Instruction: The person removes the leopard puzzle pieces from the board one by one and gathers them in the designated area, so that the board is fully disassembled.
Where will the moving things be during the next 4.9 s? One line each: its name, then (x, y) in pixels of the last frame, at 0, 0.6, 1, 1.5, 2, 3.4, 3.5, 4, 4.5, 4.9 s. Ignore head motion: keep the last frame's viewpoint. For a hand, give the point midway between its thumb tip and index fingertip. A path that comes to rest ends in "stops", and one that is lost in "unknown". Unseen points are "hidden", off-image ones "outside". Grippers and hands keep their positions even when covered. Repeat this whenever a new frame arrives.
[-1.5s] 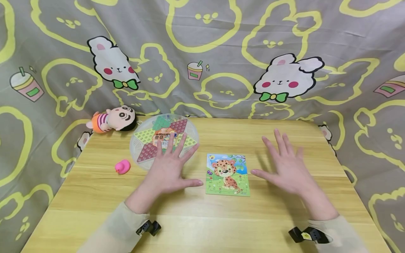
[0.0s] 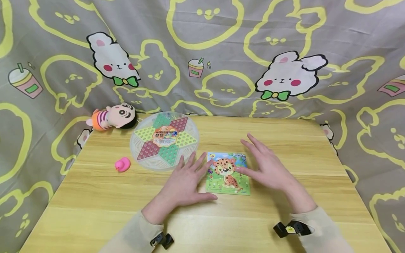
right hand: (240, 155) (233, 155) (228, 157) (223, 160) (215, 159) stops

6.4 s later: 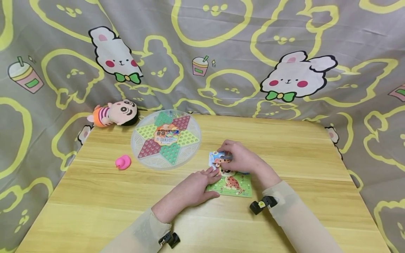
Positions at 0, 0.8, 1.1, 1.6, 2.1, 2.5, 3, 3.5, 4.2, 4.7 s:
puzzle piece with sun and leopard ear: (219, 157) (220, 158) (227, 158) (242, 158) (258, 159) (261, 159) (259, 157) stops
right hand: (219, 159) (221, 161) (227, 161) (244, 161) (262, 162) (264, 160) (261, 159) (260, 159) (256, 156) (241, 158)

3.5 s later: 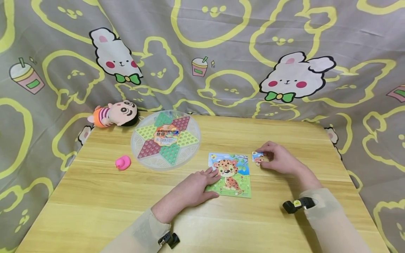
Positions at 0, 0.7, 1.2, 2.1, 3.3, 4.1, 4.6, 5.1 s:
right hand: (260, 159) (255, 156) (240, 159) (225, 162) (225, 164) (227, 163) stops

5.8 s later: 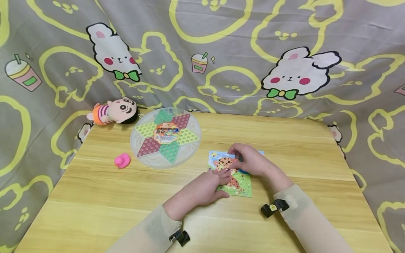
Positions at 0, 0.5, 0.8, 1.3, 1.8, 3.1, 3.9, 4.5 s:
puzzle piece with leopard forehead: (228, 158) (227, 159) (227, 159) (227, 158) (228, 158) (261, 158) (277, 158) (277, 158)
right hand: (230, 162) (230, 162) (230, 163) (229, 160) (229, 160) (261, 160) (280, 160) (279, 159)

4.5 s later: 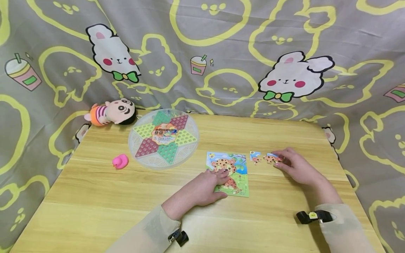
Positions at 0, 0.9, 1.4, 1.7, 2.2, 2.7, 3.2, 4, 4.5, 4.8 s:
right hand: (275, 159) (274, 156) (252, 157) (241, 160) (237, 163) stops

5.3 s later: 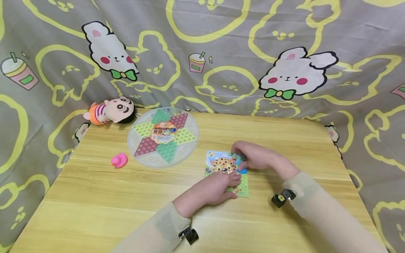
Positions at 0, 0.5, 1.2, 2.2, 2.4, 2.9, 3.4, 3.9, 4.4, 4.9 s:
puzzle piece with blue sky and leaves: (239, 159) (240, 160) (240, 160) (248, 160) (257, 160) (274, 161) (290, 160) stops
right hand: (236, 162) (236, 162) (239, 163) (250, 163) (260, 163) (278, 162) (294, 162) (294, 163) (293, 162) (285, 160)

